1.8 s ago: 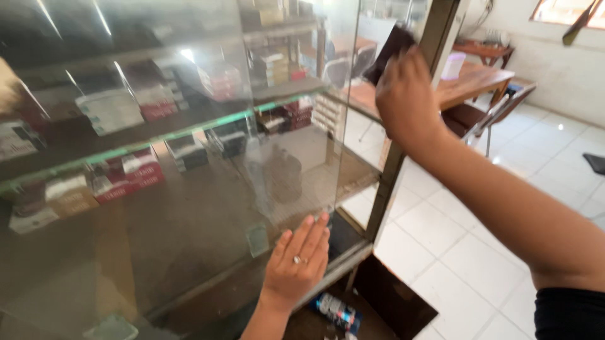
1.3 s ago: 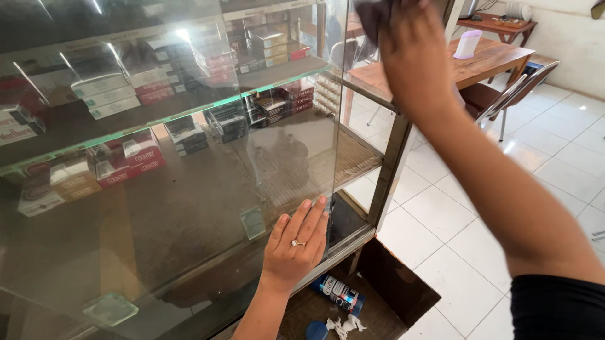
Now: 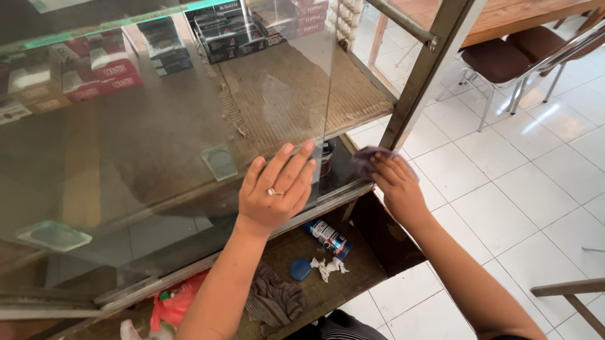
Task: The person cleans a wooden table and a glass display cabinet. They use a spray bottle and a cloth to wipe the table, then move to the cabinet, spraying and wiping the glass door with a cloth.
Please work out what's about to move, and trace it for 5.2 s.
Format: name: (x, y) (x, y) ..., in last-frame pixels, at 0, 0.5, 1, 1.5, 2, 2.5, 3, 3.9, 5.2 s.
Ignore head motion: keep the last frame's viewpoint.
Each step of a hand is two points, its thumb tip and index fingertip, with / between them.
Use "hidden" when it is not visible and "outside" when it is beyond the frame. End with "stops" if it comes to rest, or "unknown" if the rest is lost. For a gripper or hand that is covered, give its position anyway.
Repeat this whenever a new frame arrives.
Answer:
purple cloth: (371, 161) (368, 220) (346, 238) (297, 228) (281, 223) (289, 208) (299, 225) (7, 152) (113, 162)
sliding glass door with paper sign: (123, 132) (123, 132) (66, 151) outside (59, 166) (147, 147) (158, 52) stops
plain sliding glass door: (170, 123) (170, 123) (170, 123) (170, 123) (170, 123) (170, 123) (170, 123) (148, 79) (43, 88)
left hand: (306, 169)/(310, 157) (221, 216)/(206, 208) (80, 289)/(21, 290) (63, 314)/(3, 320) (150, 265)/(111, 254) (191, 234)/(158, 217) (119, 267)/(71, 261) (111, 234)/(85, 220) (80, 245)/(62, 197)
right hand: (383, 183)/(369, 171) (390, 222)/(379, 207) (368, 239)/(358, 222) (308, 230)/(287, 214) (295, 218)/(277, 208) (306, 204)/(291, 194) (312, 224)/(295, 211) (25, 203)/outside (145, 183)/(112, 159)

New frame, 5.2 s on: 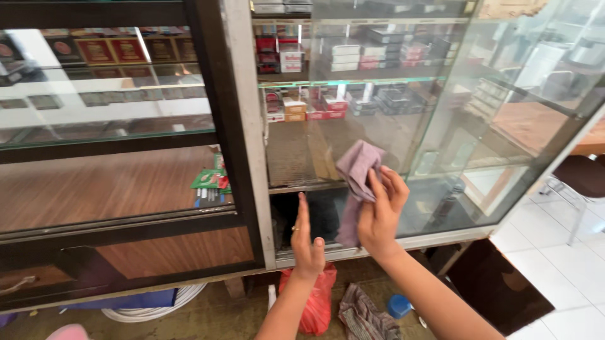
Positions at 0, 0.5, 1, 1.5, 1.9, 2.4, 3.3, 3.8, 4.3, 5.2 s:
purple cloth: (358, 179) (272, 168) (279, 145) (290, 88) (363, 42) (350, 138) (354, 97) (354, 178) (372, 85) (348, 185)
plain sliding glass door: (397, 118) (444, 108) stops
left hand: (319, 239)/(302, 201) (292, 194)/(276, 177) (300, 165)/(296, 158) (281, 74)/(280, 64) outside (334, 70)/(356, 78) (345, 44)/(331, 41) (339, 137)/(326, 131) (364, 22)/(342, 16) (346, 159)/(328, 152)
right hand: (371, 200)/(367, 176) (324, 209)/(313, 174) (356, 192)/(355, 163) (350, 198)/(356, 164) (335, 212)/(358, 170) (337, 216)/(361, 171) (337, 220)/(359, 177) (340, 219)/(358, 180) (340, 217)/(365, 176) (357, 205)/(370, 164)

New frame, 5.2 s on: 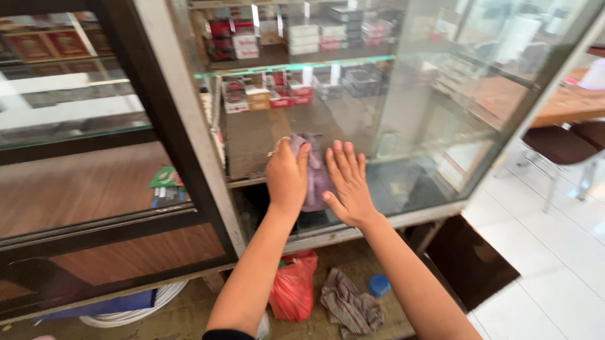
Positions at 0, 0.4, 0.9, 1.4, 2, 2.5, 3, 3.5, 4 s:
purple cloth: (312, 172) (309, 176) (318, 208) (334, 165) (304, 153) (304, 154) (326, 93) (262, 172) (260, 120)
plain sliding glass door: (373, 99) (373, 99) (373, 99) (330, 90) (339, 73) (347, 69) (369, 105) stops
left hand: (307, 146)/(290, 140) (304, 170)/(296, 164) (271, 228)/(307, 199) (242, 205)/(245, 209) (254, 178)/(268, 163) (253, 167)/(265, 150) (256, 166)/(266, 149) (290, 196)/(269, 153) (267, 123)/(235, 113)
right hand: (321, 192)/(332, 150) (333, 179)/(338, 141) (310, 220)/(311, 189) (327, 172)/(351, 148) (315, 157)/(306, 151) (299, 160)/(299, 152) (332, 120)/(321, 96) (296, 190)/(267, 167) (315, 211)/(316, 168)

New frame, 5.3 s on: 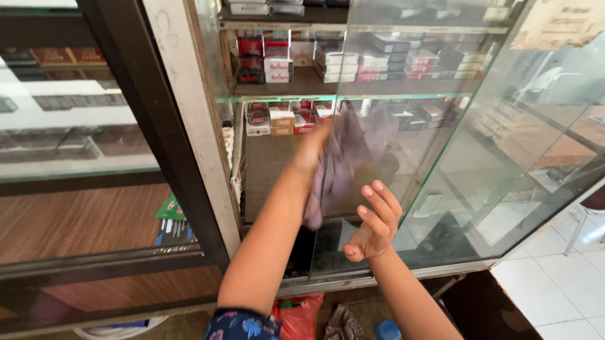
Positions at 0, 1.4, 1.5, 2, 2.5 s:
purple cloth: (348, 156) (338, 129) (340, 77) (326, 167) (370, 36)
left hand: (336, 118)/(356, 122) (321, 77)/(342, 77) (311, 35)/(334, 29) (347, 171)/(317, 148) (374, 12)/(342, 3)
right hand: (349, 247)/(363, 206) (349, 250)/(348, 209) (350, 252)/(348, 210) (352, 246)/(353, 205) (352, 254)/(351, 214)

